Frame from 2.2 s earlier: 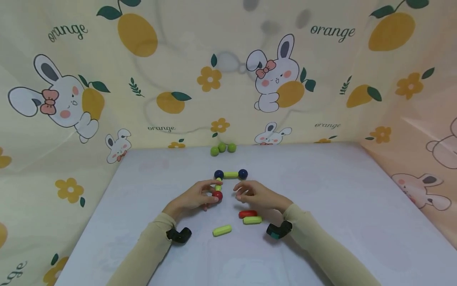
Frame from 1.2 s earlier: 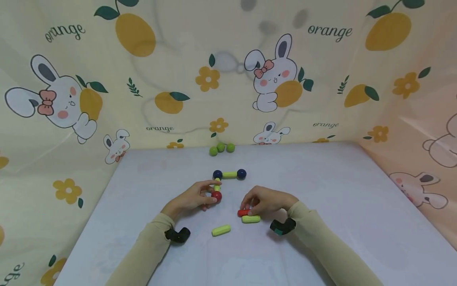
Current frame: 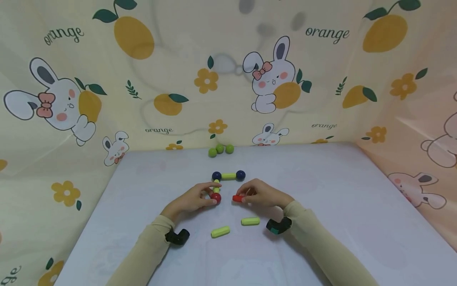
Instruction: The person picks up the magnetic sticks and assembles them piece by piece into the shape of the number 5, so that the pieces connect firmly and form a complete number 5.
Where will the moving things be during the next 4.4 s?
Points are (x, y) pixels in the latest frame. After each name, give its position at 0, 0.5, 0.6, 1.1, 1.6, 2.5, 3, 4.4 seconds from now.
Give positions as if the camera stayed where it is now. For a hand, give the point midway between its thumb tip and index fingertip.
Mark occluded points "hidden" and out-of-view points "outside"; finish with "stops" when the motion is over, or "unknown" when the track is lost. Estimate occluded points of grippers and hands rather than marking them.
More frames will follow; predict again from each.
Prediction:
red magnetic stick: (240, 199) (233, 197) (232, 197) (230, 198) stops
right hand: (243, 198) (236, 196) (236, 197) (232, 197) (232, 197) (233, 193) (239, 192) (243, 157)

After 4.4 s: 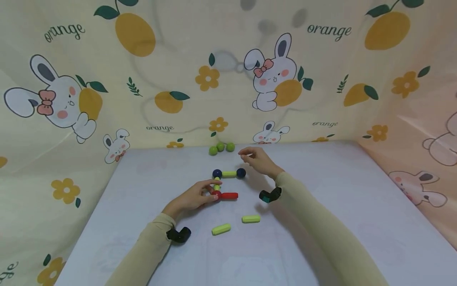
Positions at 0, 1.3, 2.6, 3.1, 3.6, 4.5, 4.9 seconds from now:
green magnetic ball: (230, 147) (231, 153) (243, 166) (246, 180) (245, 192) stops
right hand: (244, 155) (235, 152) (246, 165) (250, 180) (249, 193) stops

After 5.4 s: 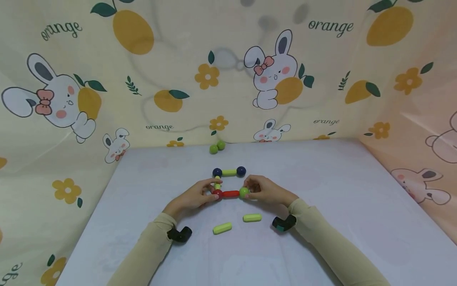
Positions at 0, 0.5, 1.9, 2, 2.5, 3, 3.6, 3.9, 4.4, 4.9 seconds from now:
yellow-green magnetic stick: (253, 218) (253, 218) (252, 217) (252, 216) (249, 211) (248, 210) (247, 206) stops
right hand: (248, 192) (248, 188) (251, 217) (250, 217) (249, 208) (250, 207) (249, 203) (249, 202) (250, 202) (252, 193)

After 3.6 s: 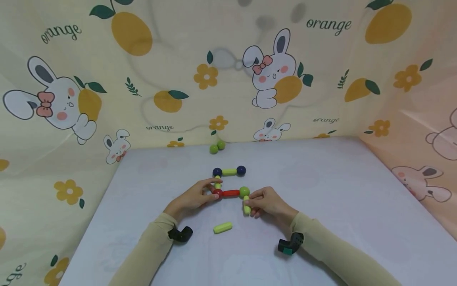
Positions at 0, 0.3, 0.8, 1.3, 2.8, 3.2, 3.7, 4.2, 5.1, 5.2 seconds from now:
left hand: (225, 189) (225, 189) (225, 189) (225, 189) (217, 170) (217, 158) (220, 149) (220, 151) (215, 154) (213, 154)
right hand: (249, 202) (249, 201) (250, 201) (252, 192) stops

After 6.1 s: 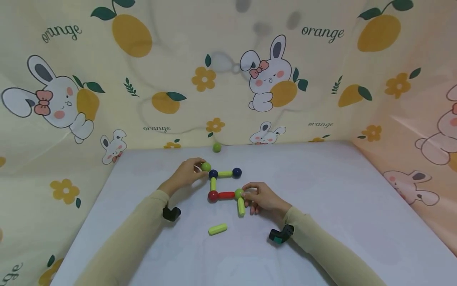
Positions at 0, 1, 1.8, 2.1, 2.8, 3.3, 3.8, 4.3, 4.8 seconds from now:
green magnetic ball: (206, 167) (231, 200) (239, 220) stops
left hand: (212, 169) (238, 203) (244, 223) (245, 222) (244, 222) (244, 221) (233, 214) (221, 216) (220, 227)
right hand: (245, 194) (245, 193) (245, 193) (244, 193) (245, 192) (246, 192) (247, 209) (246, 217) (246, 218)

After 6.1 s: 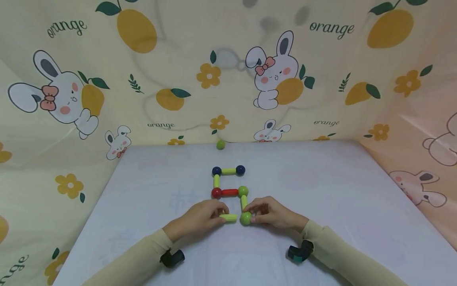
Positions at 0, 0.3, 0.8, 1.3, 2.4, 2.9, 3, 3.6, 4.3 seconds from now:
left hand: (231, 218) (234, 218) (233, 216) (228, 200) (223, 178) (221, 167) (220, 164) (217, 156) (223, 148)

